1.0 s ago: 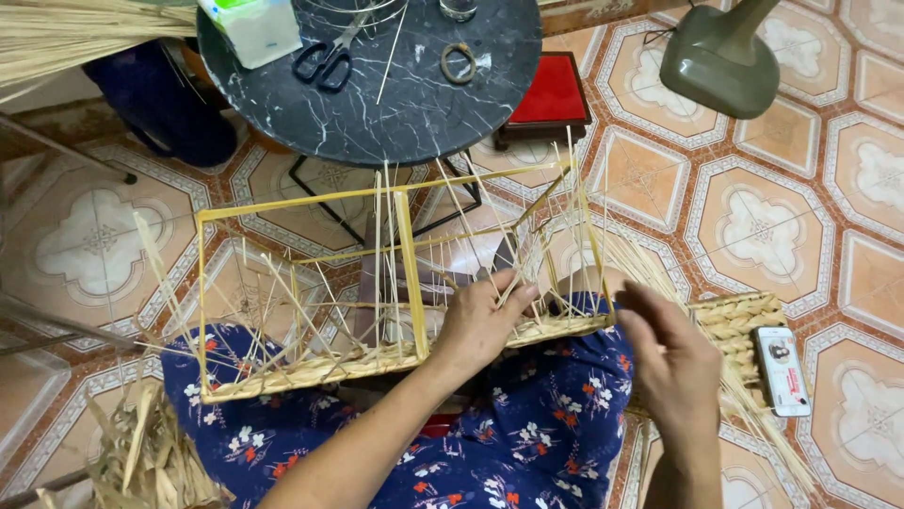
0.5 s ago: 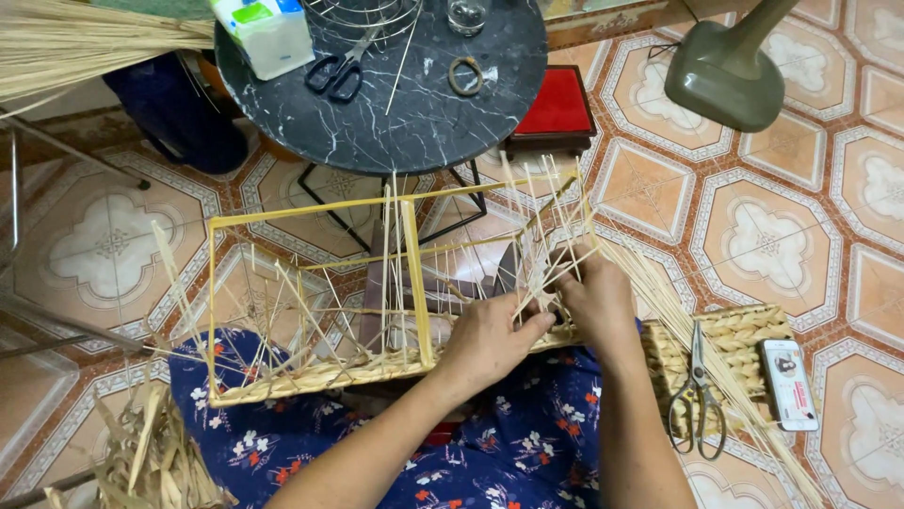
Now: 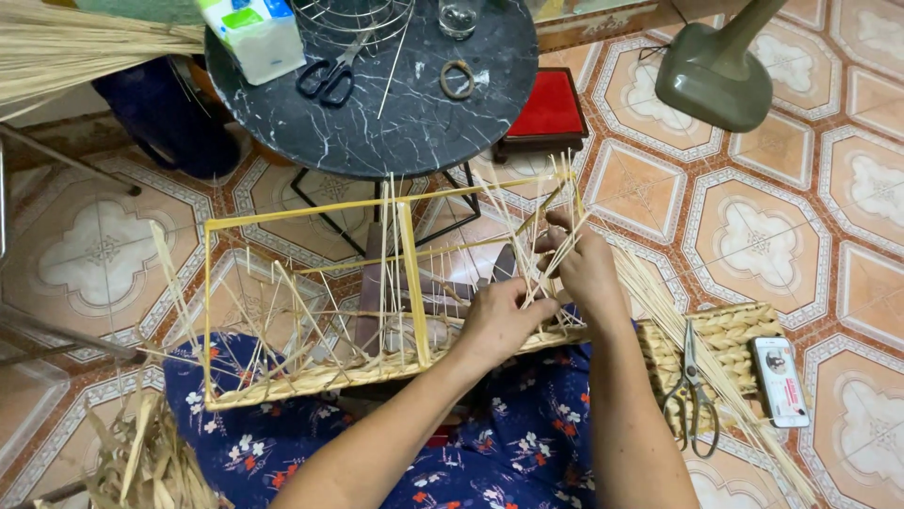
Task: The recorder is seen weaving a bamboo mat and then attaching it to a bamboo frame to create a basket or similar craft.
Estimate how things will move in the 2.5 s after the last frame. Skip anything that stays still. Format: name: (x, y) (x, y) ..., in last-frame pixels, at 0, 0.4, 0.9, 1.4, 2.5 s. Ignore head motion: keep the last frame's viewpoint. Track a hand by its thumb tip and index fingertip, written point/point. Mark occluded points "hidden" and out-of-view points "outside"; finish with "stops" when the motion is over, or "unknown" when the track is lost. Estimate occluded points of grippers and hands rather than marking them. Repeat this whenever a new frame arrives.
woven basket with yellow rectangular frame: (410, 300) (412, 303) (409, 310) (409, 311) (503, 250)
left hand: (553, 304)/(541, 306) (556, 302)/(545, 310) (542, 381)/(503, 304) (483, 361)/(479, 341) (102, 389)/(53, 381)
right hand: (553, 231)/(549, 217) (551, 222)/(547, 206) (563, 263)/(578, 215) (626, 349)/(622, 326) outside/(900, 255)

